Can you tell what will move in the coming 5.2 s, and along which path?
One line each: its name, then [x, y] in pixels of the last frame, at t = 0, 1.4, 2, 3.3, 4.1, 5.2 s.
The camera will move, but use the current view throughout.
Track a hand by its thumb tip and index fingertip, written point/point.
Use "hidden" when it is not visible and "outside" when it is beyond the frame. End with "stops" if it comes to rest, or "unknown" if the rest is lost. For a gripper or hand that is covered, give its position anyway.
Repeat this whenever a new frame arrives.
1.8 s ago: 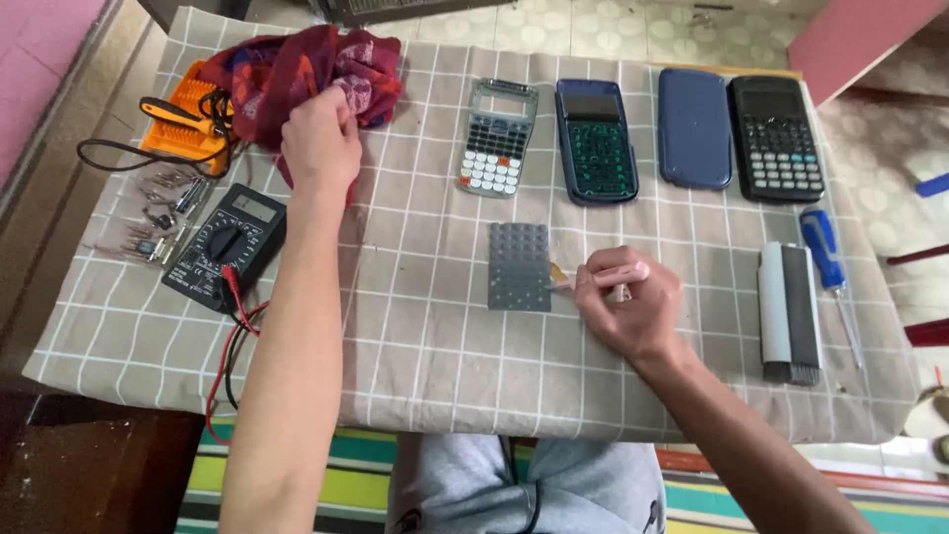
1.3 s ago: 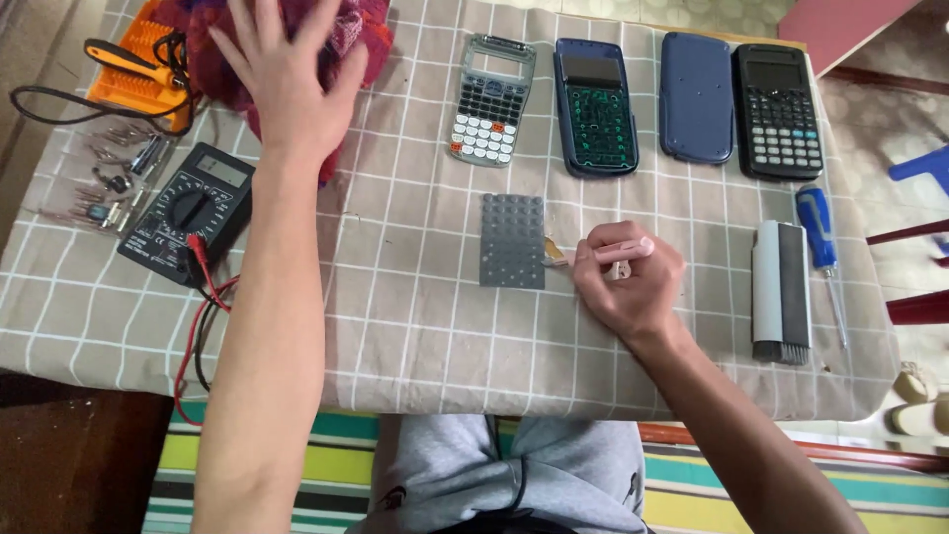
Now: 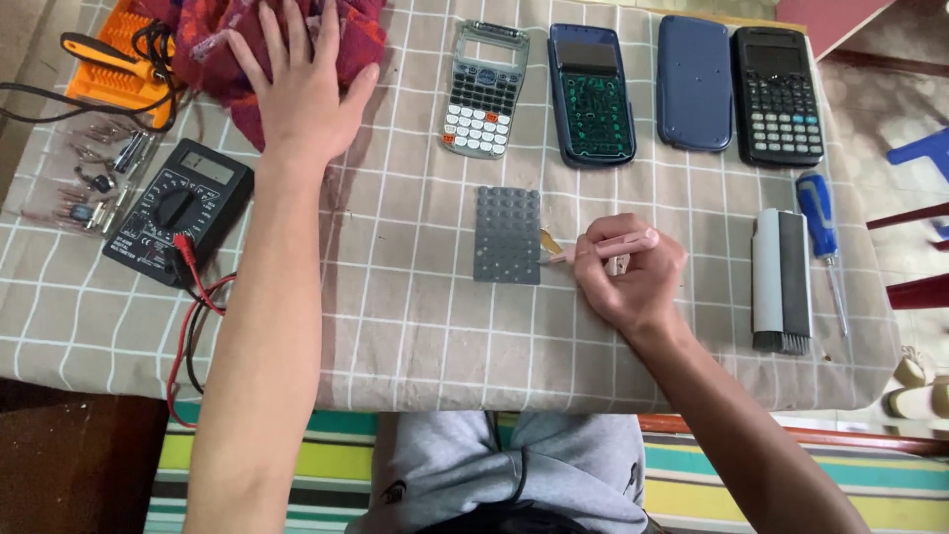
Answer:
right hand: [591, 241]/[583, 245] [592, 234]/[591, 243] [587, 234]/[582, 243] [583, 243]/[578, 248] [579, 243]/[592, 263] [592, 239]/[587, 254]

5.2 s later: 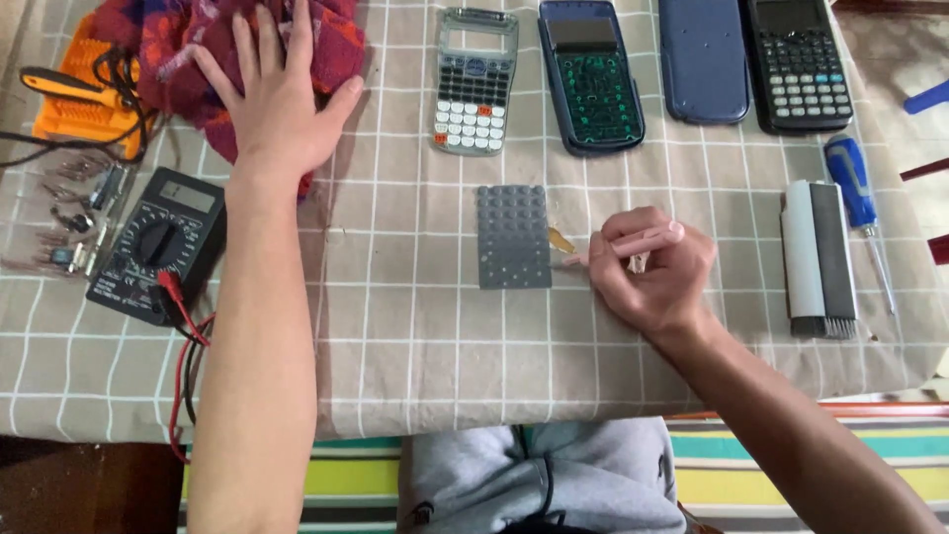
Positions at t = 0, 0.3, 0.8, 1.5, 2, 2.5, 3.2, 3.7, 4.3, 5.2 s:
red patterned cloth: [237, 53] [244, 66] [241, 68] [247, 65] [247, 56] [239, 58] [249, 61] [242, 52] [227, 52] [217, 66]
pink pen-shaped tool: [626, 246] [618, 249] [622, 246] [613, 250] [618, 236] [634, 233] [620, 231] [614, 230] [618, 229] [637, 213]
left hand: [355, 76]/outside [358, 79]/outside [358, 78]/outside [361, 84]/outside [344, 73]/outside [341, 72]/outside [340, 71]/outside [334, 76]/[338, 1] [294, 59]/[273, 30] [315, 27]/outside
right hand: [605, 234]/[601, 251] [599, 242]/[592, 246] [603, 242]/[594, 251] [594, 246]/[591, 254] [591, 229]/[598, 253] [604, 223]/[609, 248] [595, 224]/[602, 250] [589, 224]/[595, 241] [592, 222]/[601, 237] [633, 198]/[607, 239]

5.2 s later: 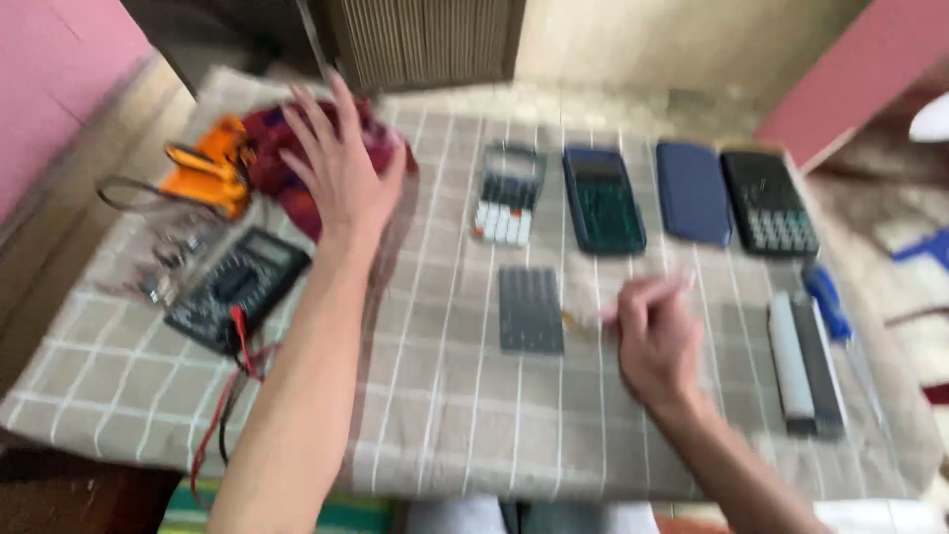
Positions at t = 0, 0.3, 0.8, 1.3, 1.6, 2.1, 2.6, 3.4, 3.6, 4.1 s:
red patterned cloth: [323, 157] [326, 154] [330, 159] [344, 168] [343, 164] [341, 162] [341, 165] stops
pink pen-shaped tool: [641, 301] [633, 300] [610, 305] stops
left hand: [399, 140]/[332, 75] [385, 130]/[367, 112] [359, 153]/[363, 78] [421, 162]/[406, 133] [419, 160]/[400, 133] [421, 159]/[403, 136] [421, 160]/[401, 133] stops
right hand: [637, 288]/[615, 321] [623, 290]/[614, 312] [593, 302]/[596, 315] [595, 302]/[602, 316] [593, 304]/[604, 316] [588, 305]/[604, 318] stops

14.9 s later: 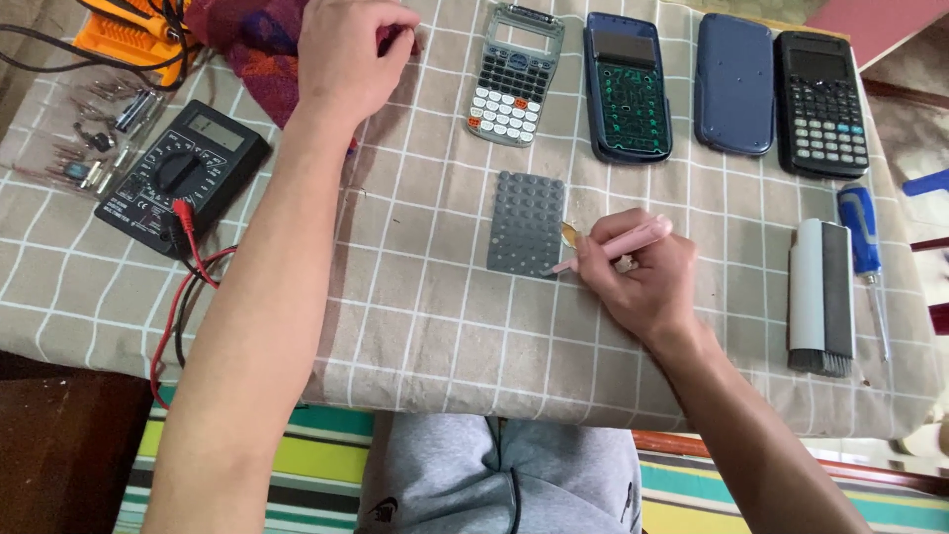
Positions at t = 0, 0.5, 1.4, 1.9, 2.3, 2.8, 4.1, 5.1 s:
pink pen-shaped tool: [614, 248] [616, 250] [624, 241] [616, 244] [634, 250] [630, 245] [627, 240] [635, 237]
left hand: [410, 26]/[421, 23] [405, 26]/[416, 39] [408, 25]/[416, 31] [410, 23]/[422, 24] [411, 23]/[423, 24] [412, 25]/[422, 22] [416, 36]/[395, 4] [418, 35]/[412, 2]
right hand: [588, 236]/[593, 255] [585, 239]/[593, 261] [590, 232]/[595, 247] [587, 236]/[589, 256] [605, 233]/[609, 260] [606, 231]/[607, 255] [597, 228]/[613, 261] [618, 223]/[604, 249]

